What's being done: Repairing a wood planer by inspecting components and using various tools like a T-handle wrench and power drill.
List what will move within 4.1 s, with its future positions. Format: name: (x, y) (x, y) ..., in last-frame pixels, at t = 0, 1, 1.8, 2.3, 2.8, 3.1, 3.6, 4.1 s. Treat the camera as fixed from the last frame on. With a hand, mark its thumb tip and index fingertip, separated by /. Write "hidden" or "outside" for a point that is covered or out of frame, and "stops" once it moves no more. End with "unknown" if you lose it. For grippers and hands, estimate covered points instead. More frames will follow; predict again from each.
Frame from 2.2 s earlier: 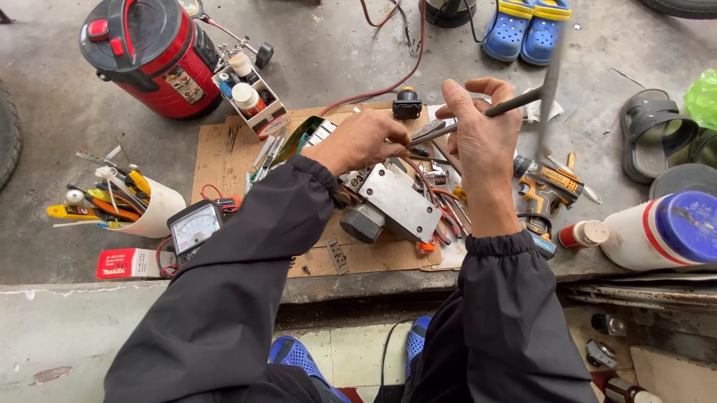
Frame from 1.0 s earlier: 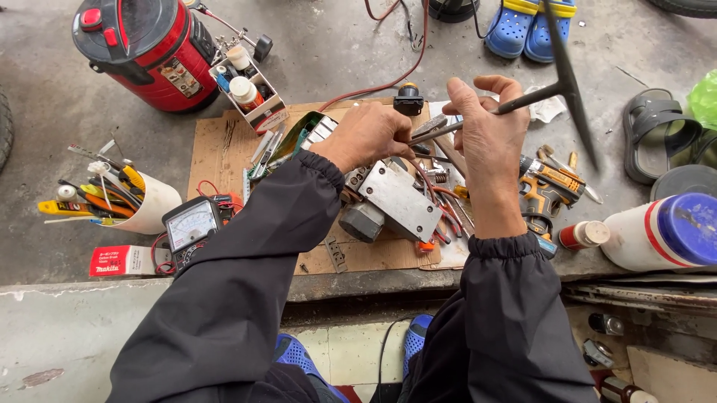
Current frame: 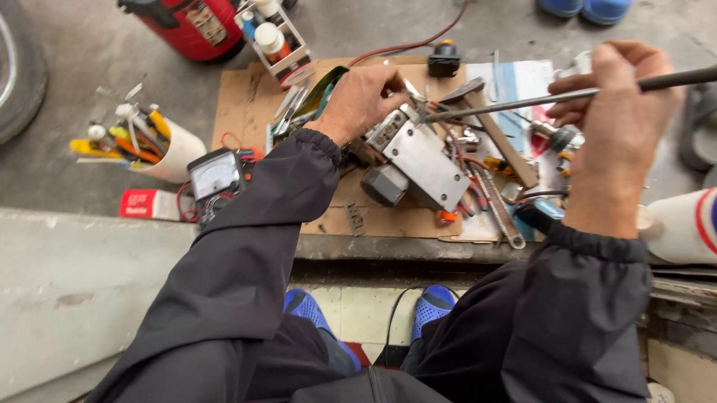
T-handle socket wrench: (605, 91) (555, 76) (548, 78) (540, 81) (541, 79) (536, 81) (547, 75) (557, 74)
small dark bolt: (389, 94) (320, 198) hidden hidden hidden hidden hidden hidden
left hand: (403, 96)/(395, 92) (327, 195)/(324, 187) (389, 173)/(366, 118) (387, 172)/(364, 118) (387, 172)/(363, 118) (388, 172)/(364, 117) (452, 121)/(473, 102) (458, 122)/(462, 119)
right hand: (602, 56)/(607, 40) (520, 64)/(526, 57) (509, 69)/(515, 58) (507, 71)/(512, 59) (509, 70)/(513, 58) (501, 73)/(509, 59) (517, 55)/(516, 70) (527, 53)/(523, 60)

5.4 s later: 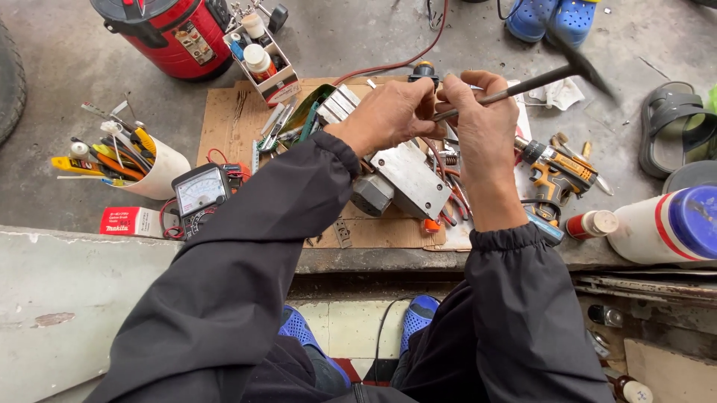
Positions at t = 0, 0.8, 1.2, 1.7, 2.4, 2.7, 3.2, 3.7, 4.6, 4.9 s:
T-handle socket wrench: (510, 92) (513, 94) (519, 97) (517, 102) (545, 111) (512, 109) (490, 109) (478, 113) (490, 92) (488, 80)
electric wood planer: (394, 170) (394, 170) (394, 170) (394, 170) (394, 170) (394, 170) (394, 170) (394, 170) (376, 158) (377, 156)
small dark bolt: hidden hidden hidden (385, 135) (367, 115) (275, 167) (297, 223) hidden hidden hidden
left hand: (441, 136)/(424, 116) (439, 148)/(415, 120) (439, 141)/(429, 114) (383, 147)/(387, 116) (379, 118)/(375, 117) (291, 178)/(291, 171) (299, 223)/(296, 218) (344, 168)/(336, 145) (371, 180)/(351, 144) (372, 178)/(353, 143)
right hand: (452, 83)/(461, 73) (457, 79)/(466, 71) (464, 76)/(471, 68) (468, 78)/(468, 76) (511, 77)/(488, 83) (488, 73)/(467, 79) (467, 73)/(449, 80) (446, 81)/(438, 83) (438, 81)/(437, 83) (440, 88)/(440, 91)

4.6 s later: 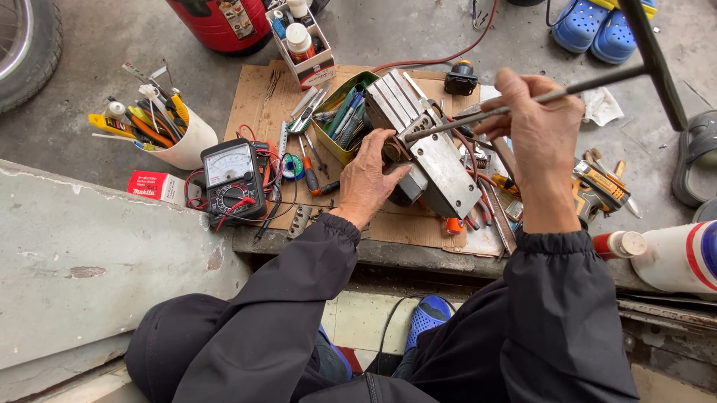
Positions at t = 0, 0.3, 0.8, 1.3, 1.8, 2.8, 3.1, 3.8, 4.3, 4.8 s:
T-handle socket wrench: (555, 95) (554, 82) (554, 93) (562, 93) (558, 95) (568, 92) (569, 94) (575, 93) (577, 92) (584, 91)
electric wood planer: (420, 149) (420, 146) (424, 147) (434, 163) (434, 163) (434, 163) (430, 153) stops
left hand: (406, 171)/(393, 132) (408, 169)/(395, 131) (414, 157)/(403, 125) (468, 129)/(458, 126) (463, 131)/(452, 119) (462, 136)/(443, 128) (425, 173)/(423, 121) (423, 156)/(415, 133) (463, 126)/(467, 124) (427, 171)/(427, 128)
right hand: (503, 78)/(498, 80) (503, 85)/(500, 89) (496, 107)/(484, 103) (507, 107)/(502, 96) (510, 103)/(511, 90) (510, 104)/(512, 93) (514, 91)/(521, 88) (516, 79)/(519, 88) (521, 76)/(521, 86) (527, 78)/(531, 80)

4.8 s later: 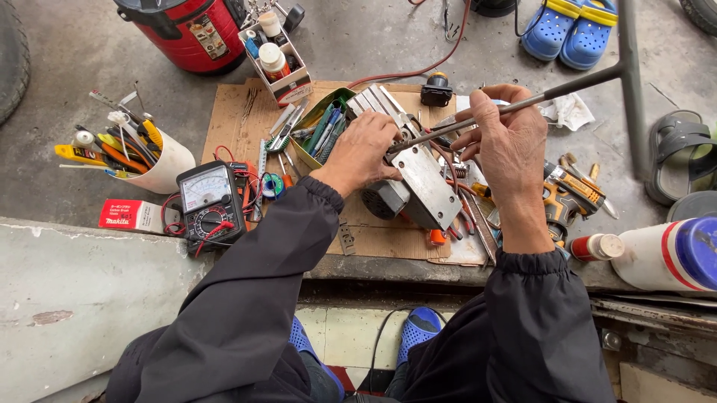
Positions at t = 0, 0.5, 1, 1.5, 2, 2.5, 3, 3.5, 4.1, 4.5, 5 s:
T-handle socket wrench: (536, 100) (534, 101) (612, 113) (575, 149) (519, 176) (509, 188) (506, 170) stops
electric wood planer: (406, 163) (403, 162) (406, 162) (386, 166) (386, 166) (386, 166) (396, 161) (386, 156) (377, 160) (377, 163) (371, 179)
orange-handled screwdriver: (437, 236) (437, 236) (437, 236) (437, 236) (437, 236) (437, 236) (437, 236) (437, 236) (437, 236) (439, 218) (481, 222)
small dark bolt: hidden (386, 150) (392, 144) (299, 226) (299, 248) hidden hidden hidden hidden hidden hidden
left hand: (400, 181)/(396, 139) (395, 165)/(388, 147) (394, 152)/(388, 148) (306, 223)/(305, 220) (295, 232)/(291, 224) (334, 200)/(315, 193) (395, 165)/(333, 160) (388, 169)/(331, 160) (382, 173)/(331, 161) (386, 179)/(333, 161) (383, 192)/(332, 169)
right hand: (480, 90)/(486, 91) (486, 90)/(490, 90) (561, 105)/(571, 80) (576, 131)/(570, 120) (512, 185)/(504, 193) (505, 181)/(510, 173) (452, 170)/(455, 168) (453, 176)/(449, 176) (438, 223)/(444, 200) (440, 218)/(445, 216) (496, 229)/(504, 205)

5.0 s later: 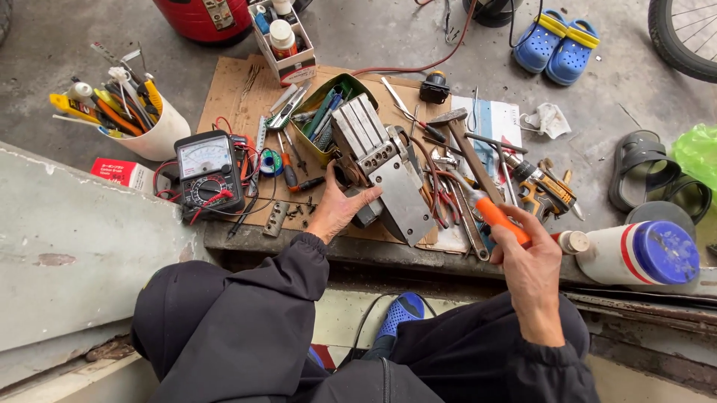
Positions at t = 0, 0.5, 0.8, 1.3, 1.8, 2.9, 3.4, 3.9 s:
orange-handled screwdriver: (493, 215) (441, 176) (439, 177) (435, 179) (442, 169) hidden hidden hidden
right hand: (495, 228)/(503, 207) (439, 180)/(444, 167) (436, 181)/(442, 168) (431, 188)/(436, 171) (444, 172)/(462, 155) (374, 163)/(405, 138) stops

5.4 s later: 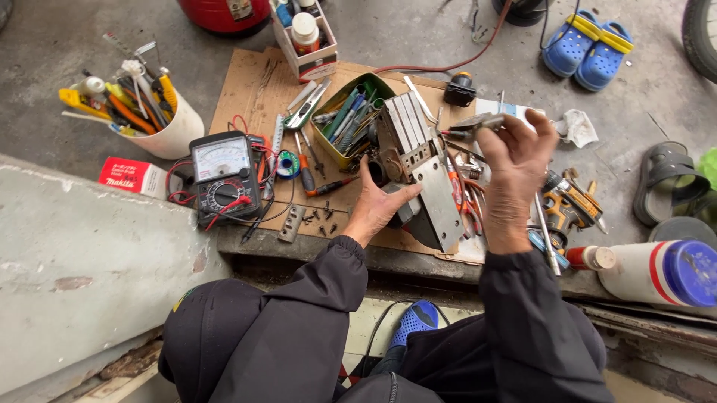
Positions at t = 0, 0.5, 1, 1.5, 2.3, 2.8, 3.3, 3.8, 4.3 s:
electric wood planer: (417, 171) (432, 172) stops
slotted planer blade assembly: (477, 123) (544, 210) (459, 260) (365, 297) (343, 289) (355, 291) (346, 268) (342, 262) (340, 263)
left hand: (426, 182)/(368, 154) (435, 180)/(379, 150) (403, 257)/(394, 223) (351, 322)/(346, 283) (337, 304)/(332, 282) (343, 304)/(340, 286) (343, 272)/(343, 269) (341, 273)/(340, 257) (342, 271)/(339, 256)
right hand: (474, 127)/(530, 109) (588, 225)/(554, 198) (504, 261)/(466, 246) (399, 285)/(374, 280) (372, 295)/(367, 281) (380, 295)/(375, 277) (434, 276)/(436, 256) (573, 259)/(573, 242) (523, 282)/(520, 277)

